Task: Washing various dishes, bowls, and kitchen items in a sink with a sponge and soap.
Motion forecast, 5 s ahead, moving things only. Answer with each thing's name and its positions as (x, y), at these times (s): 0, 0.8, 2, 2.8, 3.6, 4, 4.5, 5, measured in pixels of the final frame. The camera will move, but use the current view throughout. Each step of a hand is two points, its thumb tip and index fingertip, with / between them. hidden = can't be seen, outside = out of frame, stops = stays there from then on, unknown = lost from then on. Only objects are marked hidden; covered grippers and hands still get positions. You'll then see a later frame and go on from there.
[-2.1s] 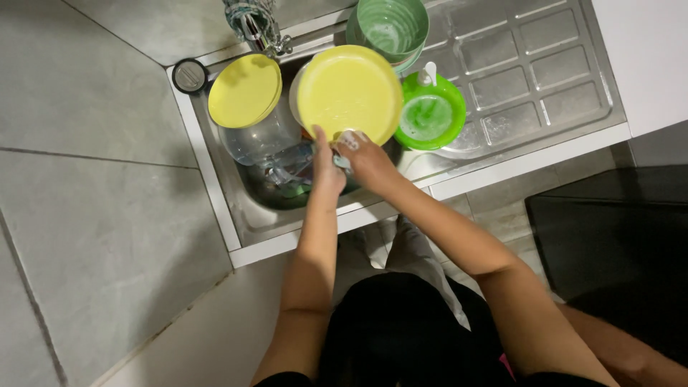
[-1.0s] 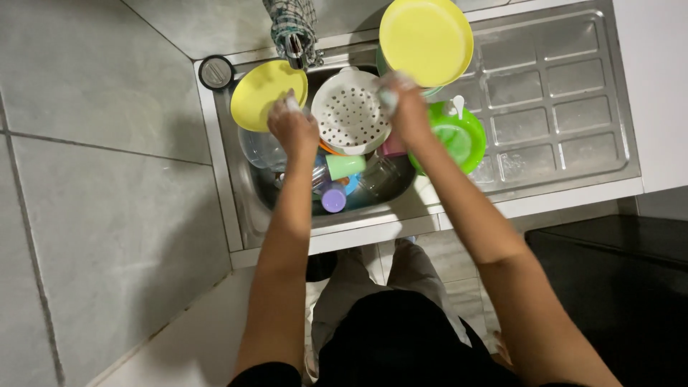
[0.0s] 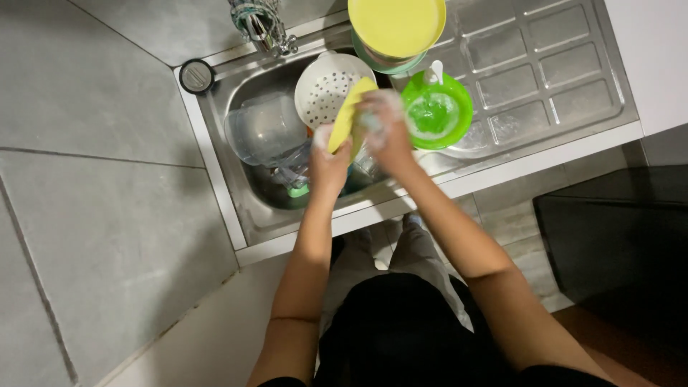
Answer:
yellow plastic plate: (350, 116) (355, 135) (362, 124) (357, 120) (332, 108) (335, 108) (352, 129) (348, 126)
soapy yellow-green sponge: (371, 120) (366, 88) (380, 69) (382, 76) (324, 146) (395, 96) (365, 157) (377, 117)
left hand: (348, 138)/(340, 129) (348, 142)/(339, 128) (350, 143)/(336, 128) (345, 138)/(337, 126) (309, 137)/(303, 134) (308, 135)/(305, 128) (310, 134)/(323, 127) (308, 133)/(316, 117)
right hand: (361, 128)/(359, 113) (362, 82)/(359, 77) (366, 64)/(370, 69) (370, 66)/(368, 70) (318, 162)/(320, 128) (383, 90)/(382, 91) (359, 181)/(354, 166) (371, 133)/(366, 111)

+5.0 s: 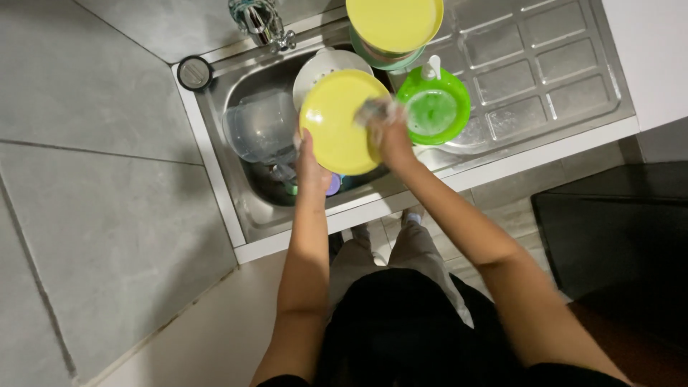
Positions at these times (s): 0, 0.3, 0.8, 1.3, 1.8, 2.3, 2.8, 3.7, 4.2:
yellow plastic plate: (345, 121) (352, 126) (342, 125) (343, 117) (331, 117) (335, 116) (337, 114) (355, 93) (394, 11)
soapy yellow-green sponge: (373, 112) (337, 144) (372, 104) (345, 148) (356, 131) (362, 156) (350, 151) (339, 143) (375, 49)
left hand: (305, 130)/(312, 114) (309, 133)/(309, 121) (303, 130)/(304, 118) (304, 128)/(300, 111) (291, 128)/(287, 113) (291, 123)/(306, 116) (297, 133)/(312, 125) (317, 129)/(328, 121) (341, 70)/(350, 56)
right hand: (368, 128)/(362, 107) (342, 156)/(330, 140) (380, 112)/(369, 96) (348, 159)/(337, 145) (357, 146)/(349, 128) (366, 164)/(353, 153) (354, 163)/(343, 149) (346, 154)/(334, 137) (377, 54)/(376, 39)

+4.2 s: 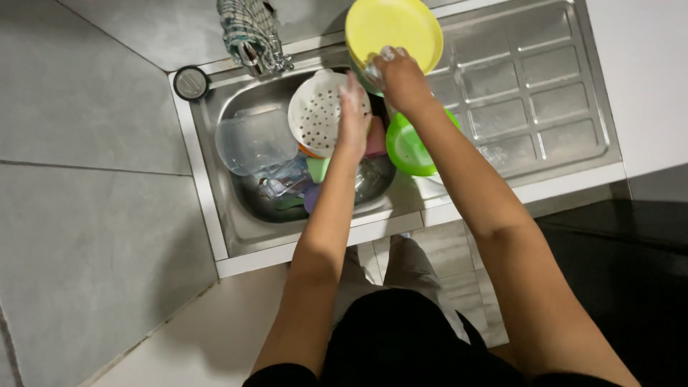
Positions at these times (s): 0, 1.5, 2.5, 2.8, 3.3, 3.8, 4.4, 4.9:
soapy yellow-green sponge: (374, 70) (361, 138) (334, 151) (359, 104) (360, 106) (365, 107) (373, 120) (349, 135)
clear round plastic bowl: (372, 176) (364, 133) (357, 150) (358, 152) (360, 155) (357, 153) (325, 122) (320, 119)
left hand: (339, 88)/(349, 74) (354, 145)/(357, 137) (356, 164)/(358, 151) (345, 160)/(353, 151) (342, 161)/(350, 152) (335, 162)/(344, 149) (301, 143)/(307, 121) (302, 137)/(310, 126)
right hand: (375, 75)/(375, 60) (372, 150)/(360, 130) (334, 159)/(331, 139) (361, 96)/(354, 98) (360, 103)/(356, 104) (361, 106)/(355, 106) (372, 122)/(368, 112) (342, 140)/(352, 109)

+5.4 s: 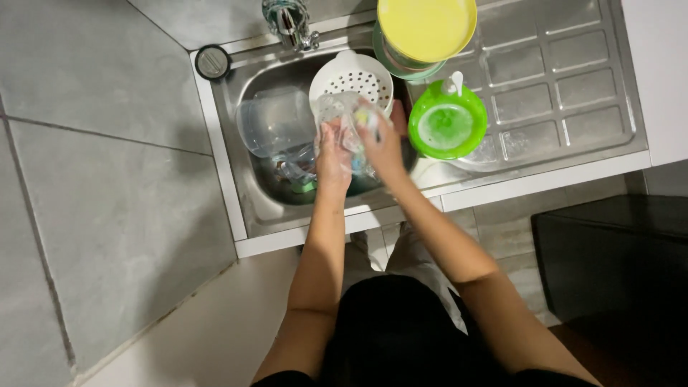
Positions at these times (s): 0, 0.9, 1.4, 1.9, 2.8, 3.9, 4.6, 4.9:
soapy yellow-green sponge: (365, 119) (372, 157) (363, 118) (360, 137) (366, 130) (366, 139) (375, 123) (395, 76)
clear round plastic bowl: (346, 126) (364, 137) (366, 116) (361, 124) (385, 97) (393, 120) (386, 94) (418, 30)
left hand: (325, 126)/(337, 118) (303, 118)/(346, 118) (334, 112)/(328, 92) (326, 113)/(323, 97) (342, 102)/(335, 87) (352, 115)/(349, 106) (341, 95)/(362, 101) (350, 94)/(369, 84)
right hand: (362, 126)/(361, 104) (379, 173)/(363, 155) (370, 150)/(353, 118) (374, 160)/(348, 141) (364, 144)/(360, 118) (364, 158)/(364, 127) (382, 139)/(369, 118) (396, 80)/(394, 61)

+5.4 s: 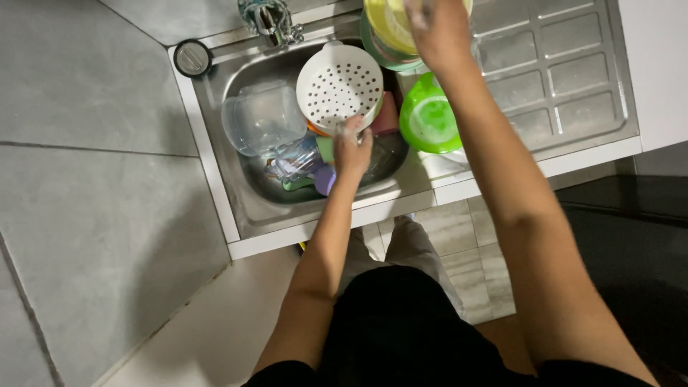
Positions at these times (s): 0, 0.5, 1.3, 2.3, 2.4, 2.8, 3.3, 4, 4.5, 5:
soapy yellow-green sponge: (423, 11) (432, 108) (360, 80) (348, 118) (361, 85) (330, 142) (396, 88) (334, 105) (332, 155) (311, 169)
clear round plastic bowl: (427, 15) (413, 24) stops
white perforated colander: (340, 88) (329, 100) (345, 135) (350, 140) (351, 142) (351, 138) (344, 131) (325, 130) (323, 118) (330, 127)
left hand: (373, 129)/(370, 120) (350, 124)/(344, 115) (333, 144)/(329, 140) (345, 163)/(345, 142) (342, 168)/(343, 147) (341, 160)/(347, 150) (288, 147)/(301, 130) (288, 139)/(285, 130) (263, 143)/(280, 121) (294, 139)/(293, 133)
right hand: (399, 18)/(419, 3) (426, 122)/(424, 106) (354, 90)/(351, 74) (344, 145)/(331, 124) (354, 107)/(342, 75) (329, 158)/(325, 132) (390, 90)/(377, 89) (331, 115)/(330, 91) (336, 164)/(321, 141) (320, 175)/(299, 152)

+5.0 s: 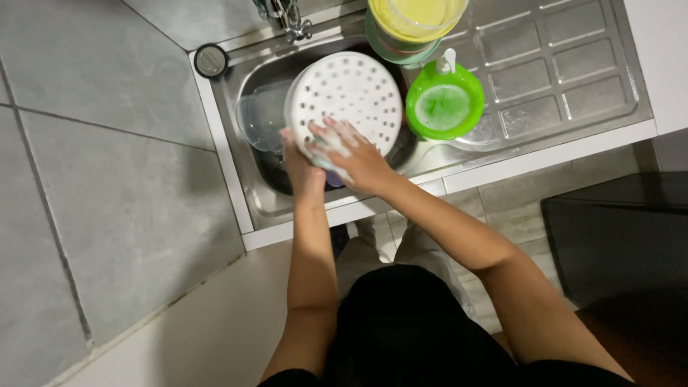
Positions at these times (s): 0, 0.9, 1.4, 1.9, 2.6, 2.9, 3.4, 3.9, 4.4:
soapy yellow-green sponge: (325, 153) (371, 167) (362, 107) (381, 84) (388, 94) (350, 160) (340, 145) (358, 91) (390, 80)
white perforated colander: (344, 110) (353, 139) (375, 121) (379, 120) (367, 117) (369, 114) (364, 116) (370, 135) (370, 133)
left hand: (309, 125)/(308, 122) (285, 115)/(316, 119) (327, 119)/(321, 103) (331, 120)/(324, 106) (336, 111)/(328, 90) (326, 110)/(316, 89) (320, 129)/(309, 116) (337, 132)/(325, 117) (334, 121)/(322, 105)
right hand: (333, 159)/(313, 136) (368, 186)/(357, 164) (349, 131)/(351, 99) (371, 96)/(367, 79) (392, 108)/(382, 92) (357, 171)/(351, 155) (334, 149)/(333, 135) (358, 105)/(347, 88) (397, 95)/(388, 85)

